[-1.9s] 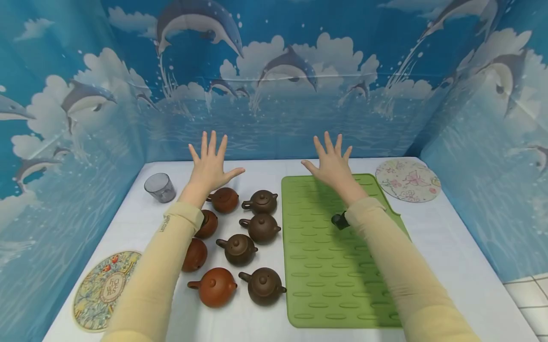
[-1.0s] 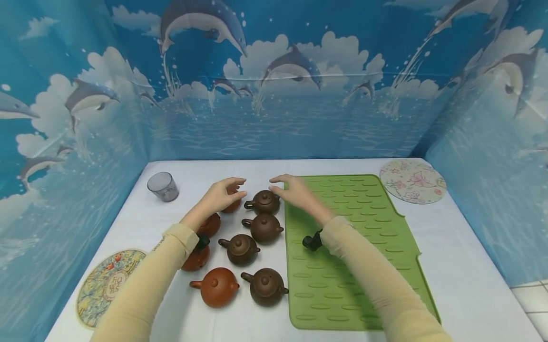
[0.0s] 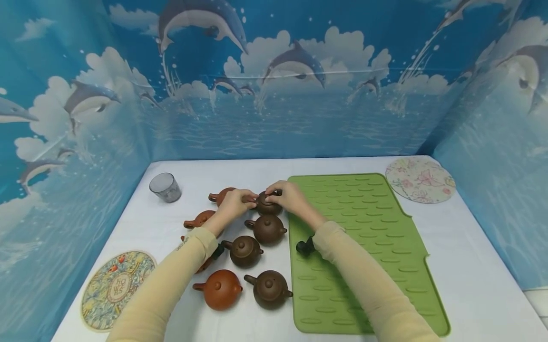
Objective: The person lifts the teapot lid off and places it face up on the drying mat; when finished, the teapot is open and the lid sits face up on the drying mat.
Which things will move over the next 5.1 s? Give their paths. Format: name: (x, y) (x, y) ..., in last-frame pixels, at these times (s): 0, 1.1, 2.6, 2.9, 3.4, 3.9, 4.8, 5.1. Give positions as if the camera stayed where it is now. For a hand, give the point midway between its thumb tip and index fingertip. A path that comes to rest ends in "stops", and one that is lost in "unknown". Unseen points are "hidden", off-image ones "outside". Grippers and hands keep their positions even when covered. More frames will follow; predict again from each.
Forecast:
small dark brown teapot lid: (269, 199) (314, 184) (321, 199) stops
dark brown teapot lid: (268, 224) (268, 224) (268, 224) (268, 224) (268, 224) (268, 224) (276, 216) (303, 208)
left hand: (266, 201) (266, 201) (266, 200) (265, 214) (265, 222) stops
right hand: (274, 196) (327, 180) (335, 189) (325, 190) (282, 216) (274, 223) (289, 211) (316, 205)

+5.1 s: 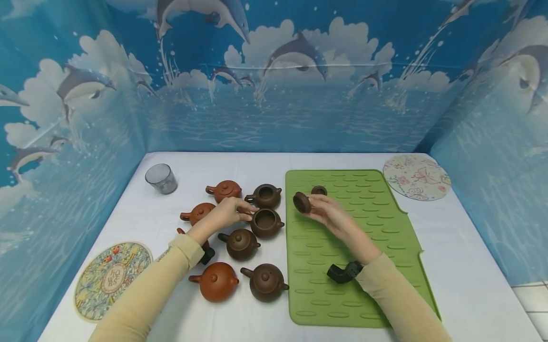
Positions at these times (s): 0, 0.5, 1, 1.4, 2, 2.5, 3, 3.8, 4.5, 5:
dark brown teapot lid: (301, 202) (321, 210) (322, 215) stops
dark brown teapot lid: (240, 240) (240, 240) (240, 240) (240, 240) (240, 240) (240, 240) (240, 240) (241, 240) (279, 227) (313, 224)
left hand: (263, 215) (263, 215) (263, 215) (263, 215) (251, 220) (240, 236) stops
right hand: (314, 199) (336, 202) (336, 207) (336, 207) (330, 200) (273, 222) (247, 237) (245, 239) (291, 222) (325, 217)

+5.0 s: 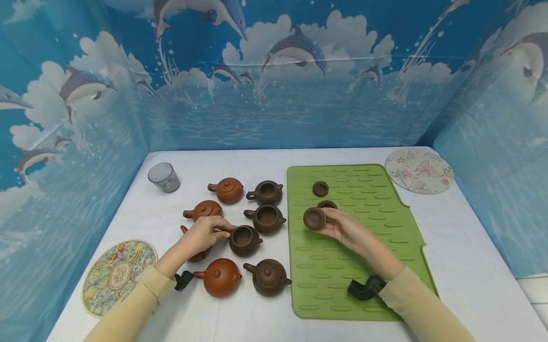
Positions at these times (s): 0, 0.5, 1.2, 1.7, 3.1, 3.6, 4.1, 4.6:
dark brown teapot lid: (314, 219) (330, 233) stops
dark brown teapot lid: (268, 273) (268, 273) (268, 273) (268, 273) (269, 275) (270, 274) (306, 258) (327, 255)
left hand: (241, 232) (241, 232) (241, 233) (242, 231) (266, 268) stops
right hand: (326, 212) (338, 225) (338, 228) (339, 222) (272, 274) (278, 269) (315, 252) (336, 245)

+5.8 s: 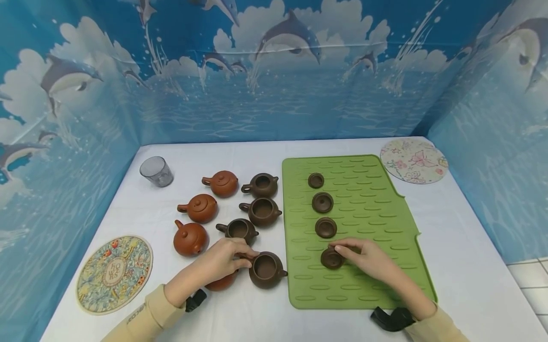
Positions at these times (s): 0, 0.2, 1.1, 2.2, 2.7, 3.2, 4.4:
red clay teapot lid: hidden hidden (215, 268) (214, 269) (243, 224) (332, 176) (354, 178)
left hand: (263, 261) (263, 260) (213, 265) (210, 269) stops
right hand: (340, 245) (338, 242) (235, 260) (220, 268) (256, 220) (342, 172) (368, 169)

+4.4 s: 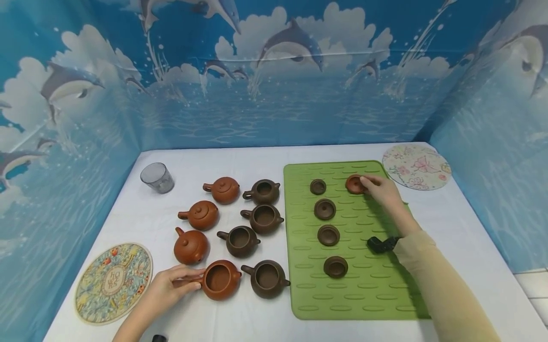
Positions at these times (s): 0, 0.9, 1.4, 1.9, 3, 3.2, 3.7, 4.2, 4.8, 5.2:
red clay teapot lid: (187, 242) (187, 242) (187, 242) (187, 242) (190, 245) (192, 240) (249, 205) (335, 185) (365, 203) (365, 206)
left hand: (212, 279) (184, 229) (193, 231) (191, 238) (190, 242) stops
right hand: (371, 175) (284, 183) (212, 222) (194, 240) (196, 239) (200, 230) (259, 198) (347, 177) (377, 193) (377, 194)

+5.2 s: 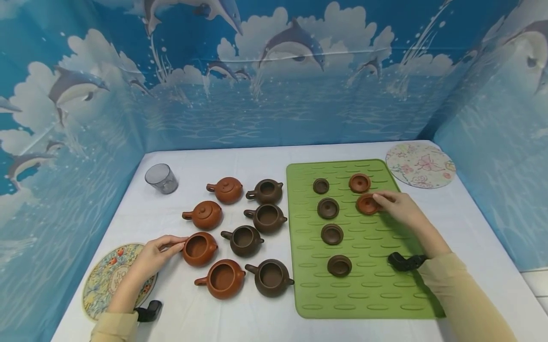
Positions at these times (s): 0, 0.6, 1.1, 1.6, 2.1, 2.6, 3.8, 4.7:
red clay teapot lid: (205, 210) (205, 210) (205, 210) (205, 210) (205, 210) (204, 212) (256, 185) (373, 212)
left hand: (194, 242) (195, 242) (191, 216) (201, 207) stops
right hand: (381, 193) (380, 188) (328, 174) (241, 191) (213, 204) (210, 212) (268, 183) (384, 205)

